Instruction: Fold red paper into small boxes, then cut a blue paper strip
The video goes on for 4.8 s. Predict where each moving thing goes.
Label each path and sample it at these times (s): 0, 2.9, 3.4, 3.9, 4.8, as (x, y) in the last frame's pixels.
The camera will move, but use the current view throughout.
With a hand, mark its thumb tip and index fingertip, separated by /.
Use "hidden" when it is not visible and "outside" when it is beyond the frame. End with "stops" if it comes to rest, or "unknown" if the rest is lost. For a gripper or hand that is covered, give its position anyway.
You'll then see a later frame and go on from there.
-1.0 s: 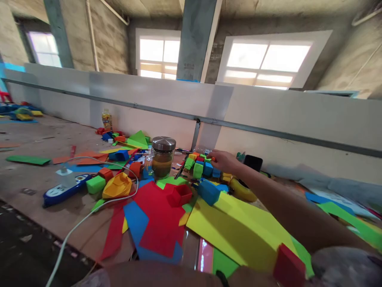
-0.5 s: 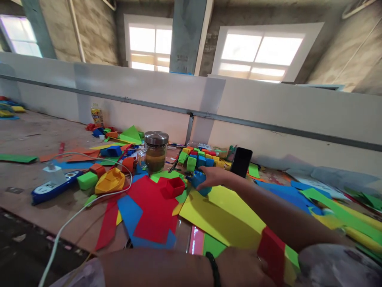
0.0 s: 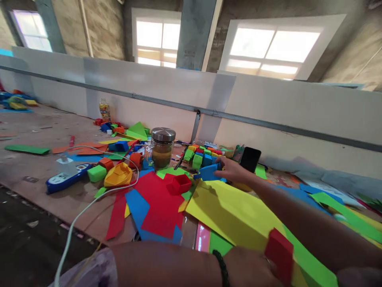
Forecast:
small blue paper box: (208, 172) (183, 158) (187, 160) stops
right hand: (213, 173)/(214, 165) (189, 154)/(178, 151) (190, 152)/(180, 149) (254, 210)/(237, 205) (269, 270)/(257, 260)

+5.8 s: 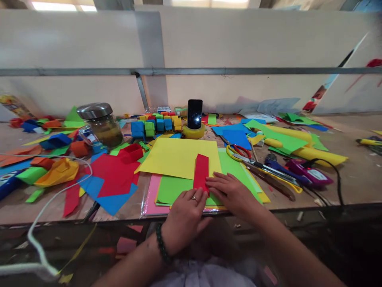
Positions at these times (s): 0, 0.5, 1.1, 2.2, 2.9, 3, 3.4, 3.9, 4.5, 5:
red folded paper sheet: (201, 175) (196, 174) (206, 236) outside outside outside outside outside outside outside
left hand: (209, 218)/(207, 193) (213, 220)/(212, 202) (184, 211)/(182, 203) outside outside outside outside outside outside/(189, 247) outside/(198, 267)
right hand: (211, 188)/(204, 183) (195, 180)/(199, 162) (211, 227)/(197, 232) outside/(223, 277) outside outside/(230, 277) outside/(242, 270) outside outside/(214, 275) (229, 246)/(223, 215)

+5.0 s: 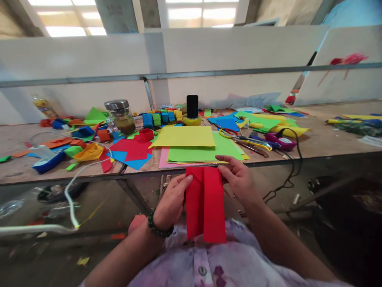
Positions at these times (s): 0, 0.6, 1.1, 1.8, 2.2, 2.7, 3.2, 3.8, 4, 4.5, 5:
red folded paper sheet: (205, 204) (204, 198) (199, 211) (201, 215) (202, 166) (189, 138) (196, 141) (195, 141) (197, 141) (190, 143) (188, 142)
left hand: (198, 175)/(199, 177) (205, 180)/(209, 178) (203, 183)/(217, 189) (206, 190)/(215, 200) (201, 172)/(200, 182) (187, 136)/(186, 138) (191, 146)/(197, 145) (189, 146)/(197, 146) (189, 146)/(197, 146) (171, 154)/(183, 150) (179, 149)/(177, 139)
right hand: (217, 165)/(215, 158) (211, 172)/(209, 160) (207, 181)/(206, 182) (204, 184)/(201, 183) (212, 142)/(215, 145) (197, 129)/(201, 130) (200, 137)/(200, 135) (199, 143)/(202, 144) (205, 142)/(205, 143) (205, 143)/(208, 142) (200, 140)/(196, 134)

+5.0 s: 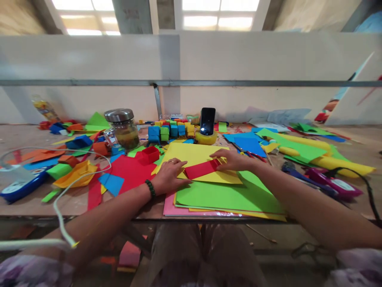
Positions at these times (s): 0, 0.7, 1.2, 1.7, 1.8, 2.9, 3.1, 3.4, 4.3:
left hand: (190, 180)/(188, 163) (192, 172)/(198, 170) (201, 188)/(198, 183) (195, 193)/(195, 186) (195, 194)/(197, 185) (193, 195)/(197, 184) (193, 198)/(196, 184) (189, 203)/(194, 185) (188, 200)/(193, 185)
right hand: (216, 168)/(210, 157) (220, 164)/(213, 166) (215, 168)/(215, 161) (213, 170)/(213, 170) (205, 176)/(208, 176) (219, 164)/(226, 164) (200, 175)/(204, 173) (191, 179)/(204, 176) (221, 169)/(226, 168)

